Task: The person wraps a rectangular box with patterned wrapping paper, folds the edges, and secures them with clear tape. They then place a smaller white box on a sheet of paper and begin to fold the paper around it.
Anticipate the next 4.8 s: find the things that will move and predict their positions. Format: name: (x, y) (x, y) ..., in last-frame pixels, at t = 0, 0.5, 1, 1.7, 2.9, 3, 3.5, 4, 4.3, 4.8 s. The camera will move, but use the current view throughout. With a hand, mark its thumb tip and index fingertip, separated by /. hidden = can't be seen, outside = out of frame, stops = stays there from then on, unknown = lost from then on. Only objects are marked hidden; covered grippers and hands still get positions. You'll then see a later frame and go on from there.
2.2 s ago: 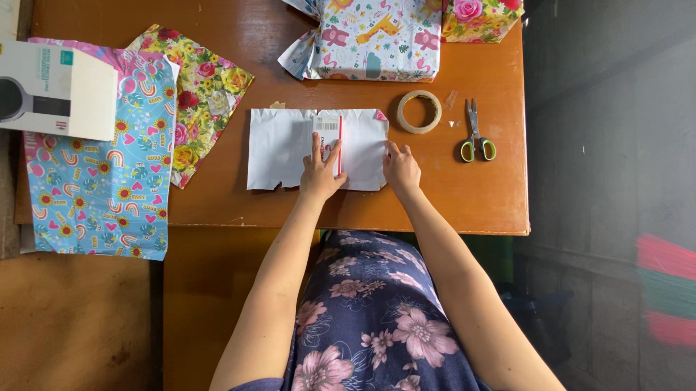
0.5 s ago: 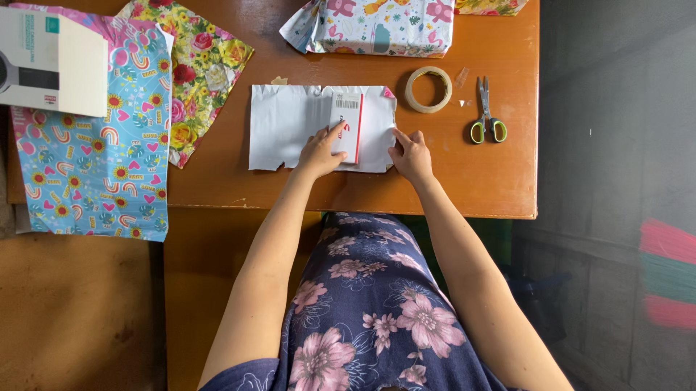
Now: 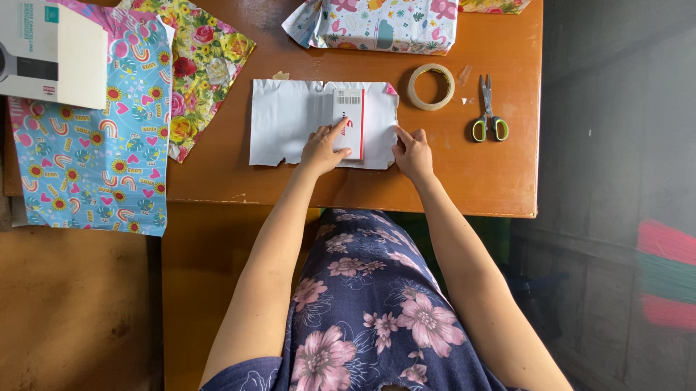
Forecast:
small white box with red stripe: (348, 124) (348, 125) (348, 123) (327, 129) (343, 134) (344, 134) (344, 136) (339, 137) (341, 137) (344, 133)
small floral wrapping sheet with white back: (322, 122) (323, 123) (317, 120) (318, 123) (335, 133) (337, 132) (340, 133) (328, 131) (331, 131) (339, 130)
left hand: (350, 152)/(346, 118) (342, 146)/(344, 118) (328, 133)/(317, 104) (288, 158)/(254, 131) (328, 151)/(326, 154) (330, 150)/(327, 154) (323, 151)/(332, 133) (328, 145)/(327, 139) (330, 149)/(330, 134) (340, 151)/(330, 131)
right hand: (395, 148)/(397, 127) (394, 149)/(400, 127) (341, 151)/(370, 120) (361, 149)/(328, 128) (349, 157)/(350, 114) (351, 157)/(351, 114) (387, 142)/(396, 137) (357, 146)/(358, 142) (363, 142)/(363, 139) (355, 153)/(349, 116)

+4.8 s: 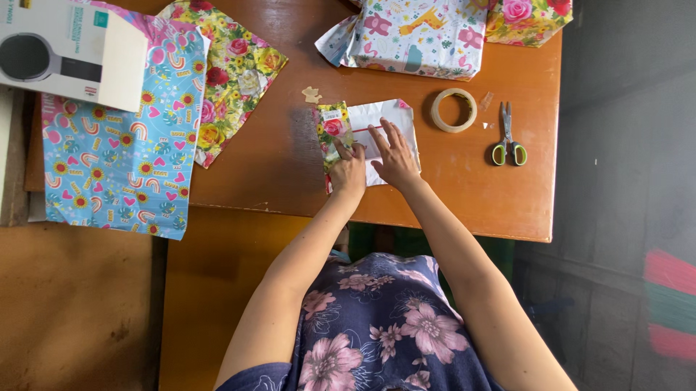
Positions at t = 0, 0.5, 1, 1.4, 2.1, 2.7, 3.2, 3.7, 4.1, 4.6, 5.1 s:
small white box with red stripe: (364, 143) (352, 139) (371, 134) (364, 129) (363, 131) (362, 127) (370, 136) (371, 138) (369, 136) (366, 138) (357, 133)
small floral wrapping sheet with white back: (360, 141) (333, 151) (345, 140) (337, 138) (337, 138) (337, 135) (336, 138) (337, 140) (334, 138) (325, 139) (326, 139)
left hand: (359, 161)/(351, 142) (272, 173)/(264, 158) (357, 174)/(357, 141) (368, 160)/(358, 125) (366, 160)/(358, 124) (365, 157)/(356, 122) (372, 170)/(366, 133) (372, 172)/(367, 134) (371, 169)/(365, 130) (367, 170)/(358, 134) (358, 152)/(357, 136)
right hand: (374, 163)/(371, 128) (359, 166)/(374, 132) (370, 156)/(388, 139) (383, 145)/(385, 134) (394, 162)/(403, 129) (402, 182)/(410, 146) (402, 182)/(409, 146) (402, 175)/(413, 146) (401, 168)/(408, 160) (383, 162)/(385, 150) (370, 164)/(364, 151)

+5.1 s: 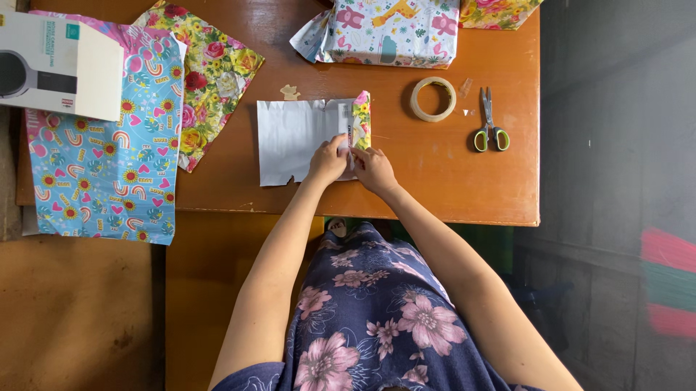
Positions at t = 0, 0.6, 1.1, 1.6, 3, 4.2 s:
small white box with red stripe: (344, 131) (346, 120) (347, 118) (359, 138) (356, 163) (356, 163)
small floral wrapping sheet with white back: (312, 139) (311, 140) (312, 137) (322, 125) (347, 132) (348, 142)
left hand: (346, 151)/(343, 134) (361, 129)/(348, 127) (358, 129)/(349, 133) (354, 151)/(358, 149) (336, 181)/(328, 168) (337, 166)/(329, 162)
right hand: (358, 162)/(351, 149) (356, 168)/(354, 164) (348, 174)/(349, 159) (361, 168)/(364, 144) (383, 173)/(389, 171) (384, 166)/(391, 162)

